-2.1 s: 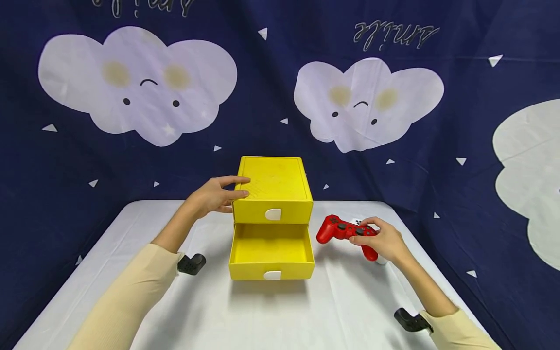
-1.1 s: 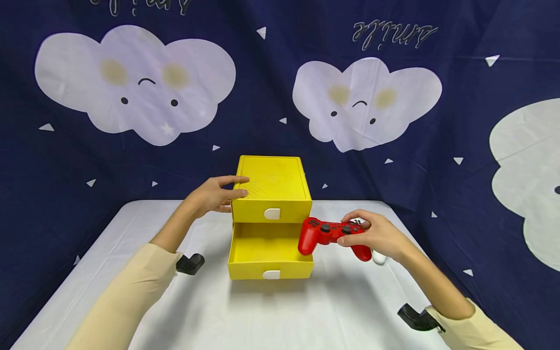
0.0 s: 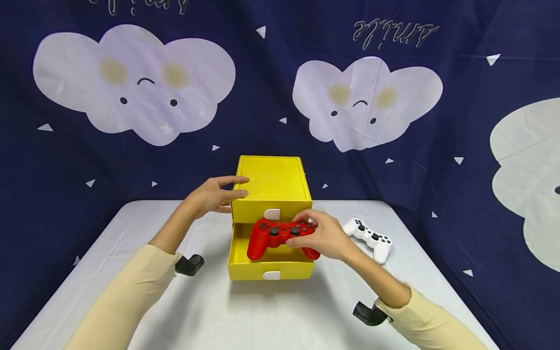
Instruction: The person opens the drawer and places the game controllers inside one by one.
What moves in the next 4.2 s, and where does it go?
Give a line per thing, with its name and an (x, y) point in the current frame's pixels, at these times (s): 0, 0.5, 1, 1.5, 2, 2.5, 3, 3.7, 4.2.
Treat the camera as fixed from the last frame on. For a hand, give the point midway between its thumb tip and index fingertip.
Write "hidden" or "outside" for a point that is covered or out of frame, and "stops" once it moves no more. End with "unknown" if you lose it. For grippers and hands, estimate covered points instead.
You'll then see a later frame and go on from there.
red game controller: (283, 235) (276, 236) (273, 239) (270, 241) (269, 240) (270, 241) stops
right hand: (291, 233) (283, 237) (281, 239) (281, 242) (279, 243) stops

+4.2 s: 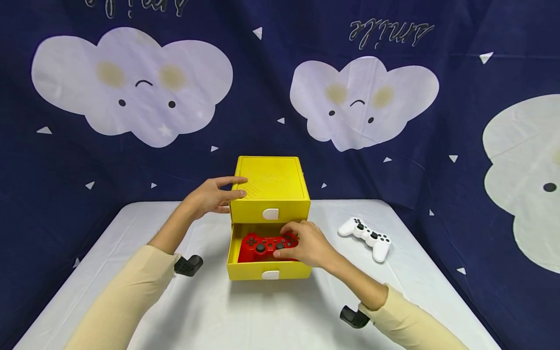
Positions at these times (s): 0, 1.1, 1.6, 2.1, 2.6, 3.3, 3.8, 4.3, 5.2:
yellow drawer with white handle: (270, 271) (270, 271) (269, 271) (269, 268) (268, 259) (269, 248) (269, 240) (269, 236) (270, 232)
right hand: (278, 246) (302, 250) (303, 251) (303, 247) (301, 240) (301, 232) (301, 228) (301, 226) (300, 223)

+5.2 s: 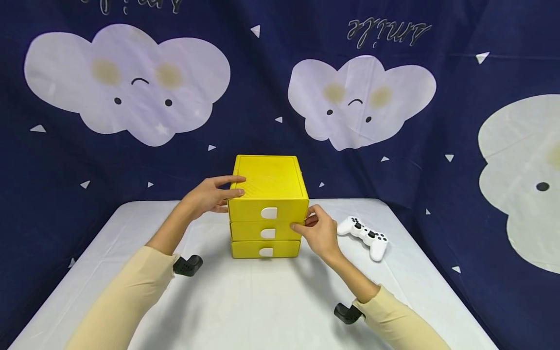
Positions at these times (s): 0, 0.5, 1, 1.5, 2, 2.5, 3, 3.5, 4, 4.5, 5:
yellow drawer with white handle: (266, 250) (266, 250) (266, 250) (266, 250) (266, 250) (266, 251) (266, 254) (266, 265) (266, 275) (266, 281) (267, 286)
right hand: (298, 222) (301, 227) (290, 245) (275, 253) (271, 255) (272, 253) (272, 257) (273, 269) (275, 278) (274, 285) (276, 291)

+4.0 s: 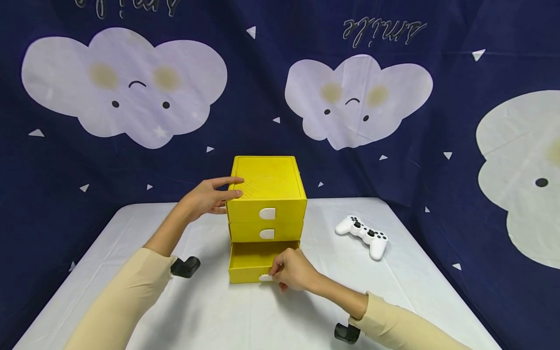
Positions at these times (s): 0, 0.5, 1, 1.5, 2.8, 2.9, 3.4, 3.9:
yellow drawer with white handle: (265, 275) (265, 282) (266, 287) stops
right hand: (274, 279) (273, 285) (275, 292) (272, 292) (325, 241) (332, 238) (359, 228) (376, 228)

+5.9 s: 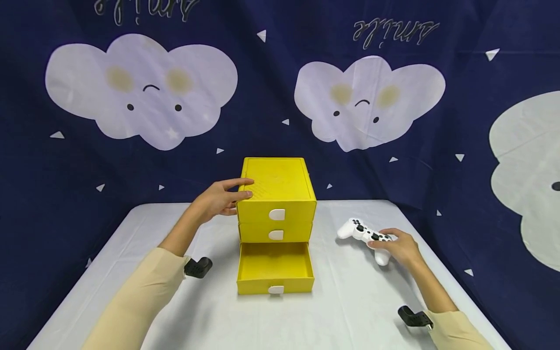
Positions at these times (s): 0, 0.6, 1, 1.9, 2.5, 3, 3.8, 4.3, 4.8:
white game controller: (367, 236) (350, 239) (335, 245) (308, 250) (284, 252) (277, 256) (277, 261) stops
right hand: (376, 239) (360, 240) (346, 246) (318, 251) (295, 254) (287, 256) (285, 262) (289, 261) (290, 263)

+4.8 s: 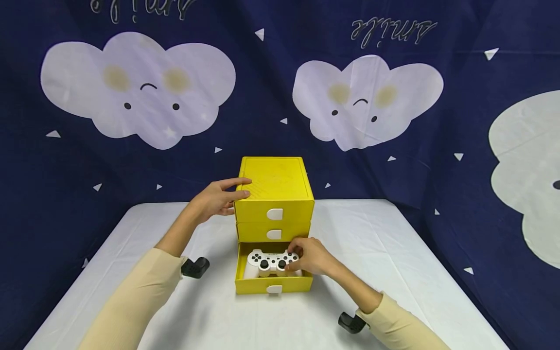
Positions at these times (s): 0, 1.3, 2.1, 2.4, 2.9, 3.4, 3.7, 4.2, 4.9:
yellow drawer with white handle: (274, 286) (274, 286) (274, 285) (273, 284) (273, 278) (273, 263) (273, 258) (274, 252) (273, 250)
right hand: (288, 263) (296, 258) (306, 262) (305, 261) (305, 257) (304, 250) (303, 248) (303, 244) (302, 243)

